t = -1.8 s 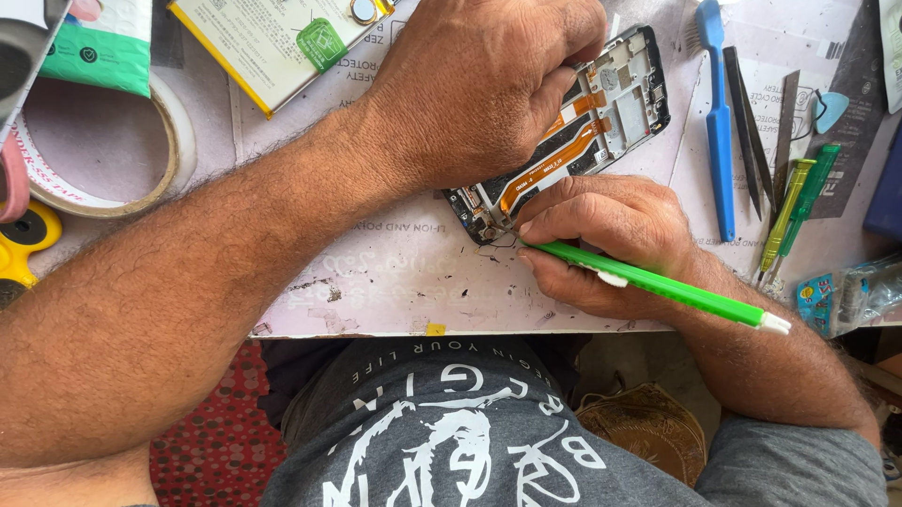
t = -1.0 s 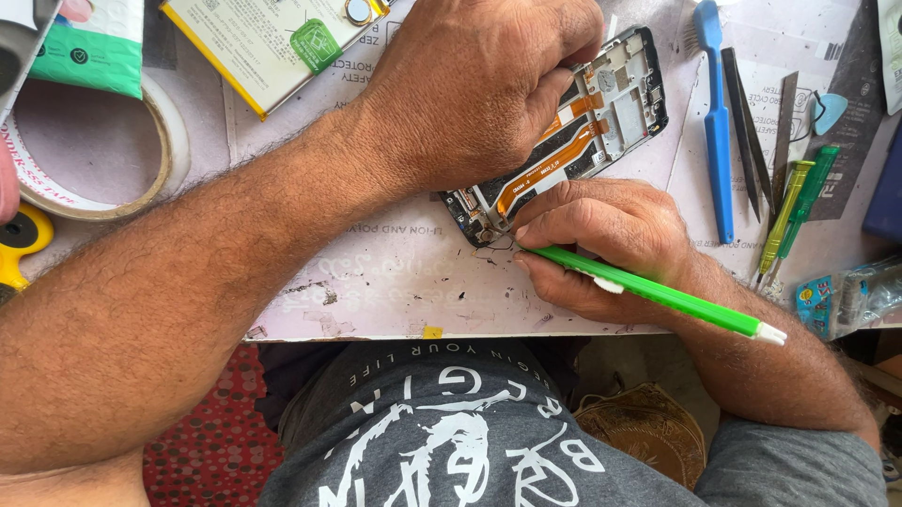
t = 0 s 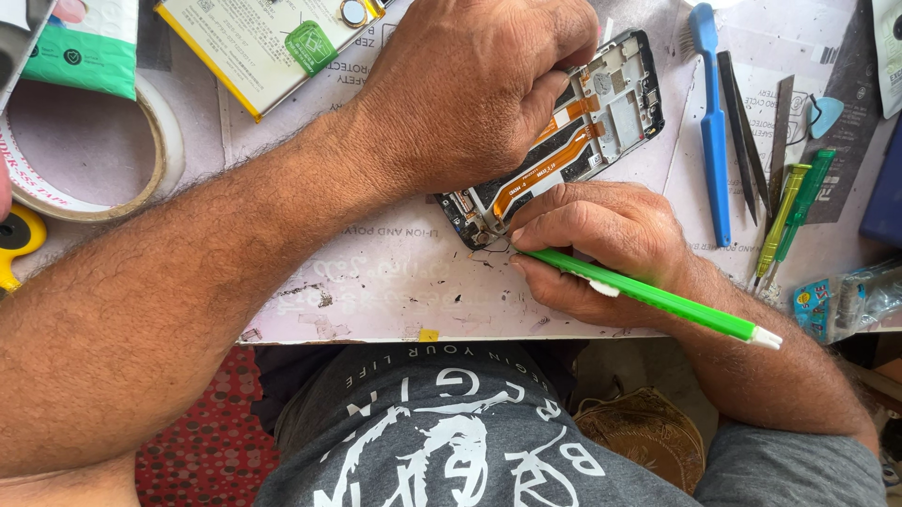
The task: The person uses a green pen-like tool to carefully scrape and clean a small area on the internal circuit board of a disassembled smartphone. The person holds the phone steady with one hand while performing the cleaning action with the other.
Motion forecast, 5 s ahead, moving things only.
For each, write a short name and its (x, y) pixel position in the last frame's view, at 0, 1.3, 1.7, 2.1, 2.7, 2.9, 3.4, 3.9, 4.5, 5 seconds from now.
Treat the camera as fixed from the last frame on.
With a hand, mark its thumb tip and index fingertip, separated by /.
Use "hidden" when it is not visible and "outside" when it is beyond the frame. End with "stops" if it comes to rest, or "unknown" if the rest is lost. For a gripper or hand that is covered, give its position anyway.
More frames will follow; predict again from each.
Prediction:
green pen-like craft knife: (640, 292) (639, 293) (642, 291) (641, 288) (649, 289) (650, 293) (645, 299) (635, 300) (694, 237) (668, 279)
left hand: (554, 68)/(563, 69) (547, 71)/(565, 69) (543, 74)/(560, 72) (541, 75)/(558, 73) (554, 70)/(566, 69) (554, 57)/(560, 73) (542, 55)/(565, 62) (543, 57)/(566, 60) (545, 94)/(564, 73) (532, 102)/(553, 85)
right hand: (518, 261)/(530, 236) (518, 262)/(531, 236) (520, 260)/(533, 235) (519, 260)/(534, 235) (523, 256)/(537, 234) (522, 260)/(536, 237) (520, 263)/(534, 241) (515, 261)/(529, 241) (556, 214)/(574, 194) (553, 246)/(572, 230)

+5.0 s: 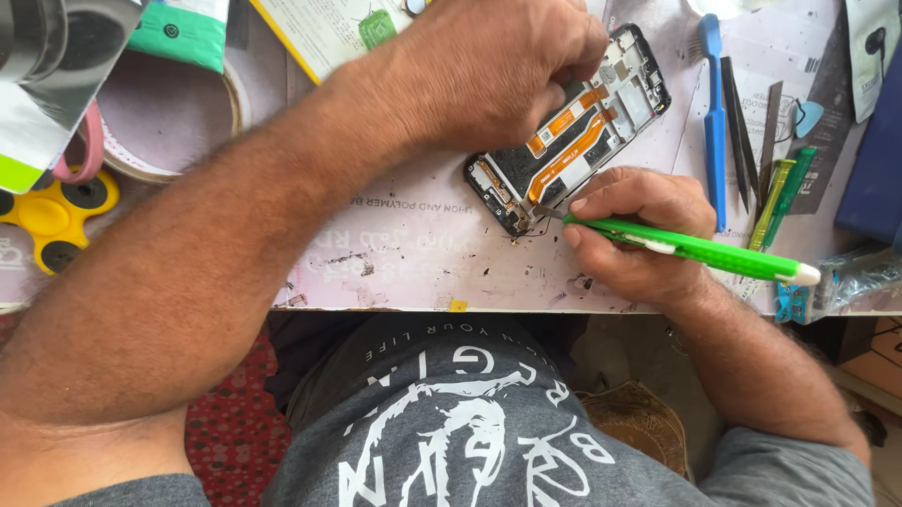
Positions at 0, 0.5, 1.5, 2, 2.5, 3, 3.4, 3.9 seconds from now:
right hand: (572, 221)/(591, 204) (556, 229)/(573, 215) stops

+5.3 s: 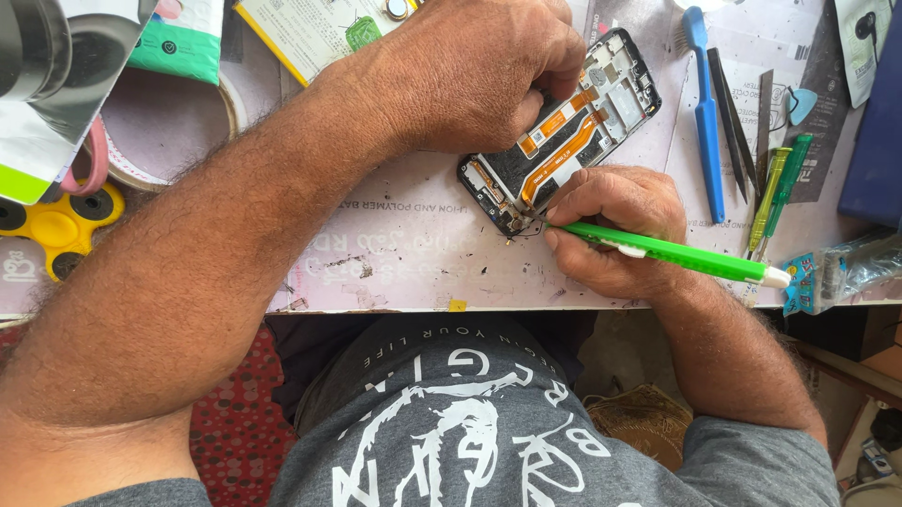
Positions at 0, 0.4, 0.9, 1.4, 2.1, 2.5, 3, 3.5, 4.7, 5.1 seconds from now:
green pen-like craft knife: (660, 249) (657, 246) (670, 232) (669, 229) (679, 227) (672, 232) (658, 228) (653, 247) (641, 245) (641, 245)
left hand: (534, 92)/(560, 84) (533, 91)/(559, 83) (524, 104)/(551, 91) (526, 116)/(548, 94) (524, 114)/(547, 89) (535, 114)/(544, 95) (528, 124)/(540, 96) (541, 136)/(546, 97) (534, 124)/(545, 98) (536, 123)/(542, 99)
right hand: (550, 233)/(564, 216) (549, 228)/(563, 211) (557, 210)/(575, 191) (558, 211)/(574, 193) (568, 214)/(581, 194) (565, 217)/(579, 199) (550, 211)/(564, 194) (547, 225)/(561, 211) (536, 228)/(553, 206) (536, 229)/(553, 207)

